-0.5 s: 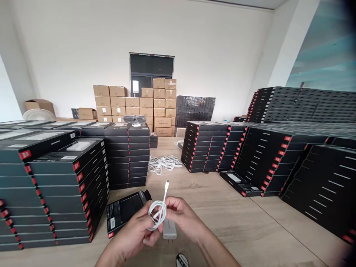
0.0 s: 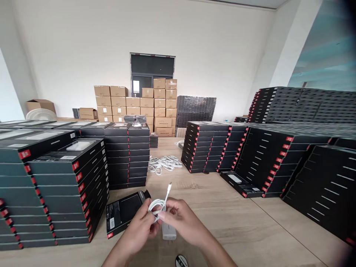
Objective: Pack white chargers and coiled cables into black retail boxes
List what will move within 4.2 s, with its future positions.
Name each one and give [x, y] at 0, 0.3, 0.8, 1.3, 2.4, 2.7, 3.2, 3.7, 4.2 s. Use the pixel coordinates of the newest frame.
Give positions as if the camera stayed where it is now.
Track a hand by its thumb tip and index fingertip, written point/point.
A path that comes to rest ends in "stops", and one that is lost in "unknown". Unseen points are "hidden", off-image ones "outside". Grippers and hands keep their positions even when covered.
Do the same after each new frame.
coiled white cable: [157, 208] [162, 212] [173, 223] [171, 224] [188, 200] [180, 201] [161, 201] [158, 210] [155, 218]
clear plastic tray with white charger: [173, 244] [173, 244] [173, 244] [173, 244] [177, 233] [164, 195] [152, 190] [151, 196] [148, 206]
left hand: [161, 211]/[159, 212] [163, 217]/[166, 213] [171, 213]/[177, 214] [170, 209]/[174, 211] [162, 239]/[162, 242] [163, 205]/[150, 192] [154, 198]/[149, 190] [154, 201]/[148, 195] [152, 203]/[149, 186]
right hand: [160, 210]/[157, 216] [163, 199]/[160, 191] [184, 187]/[177, 207] [170, 192]/[156, 208] [192, 178]/[188, 188] [190, 181]/[178, 183] [168, 197]/[163, 182] [162, 199]/[160, 186] [157, 208]/[153, 200]

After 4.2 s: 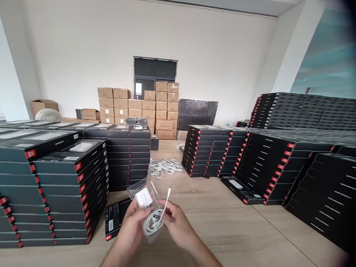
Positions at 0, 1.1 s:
right hand: [157, 211]/[152, 203] [163, 199]/[166, 186]

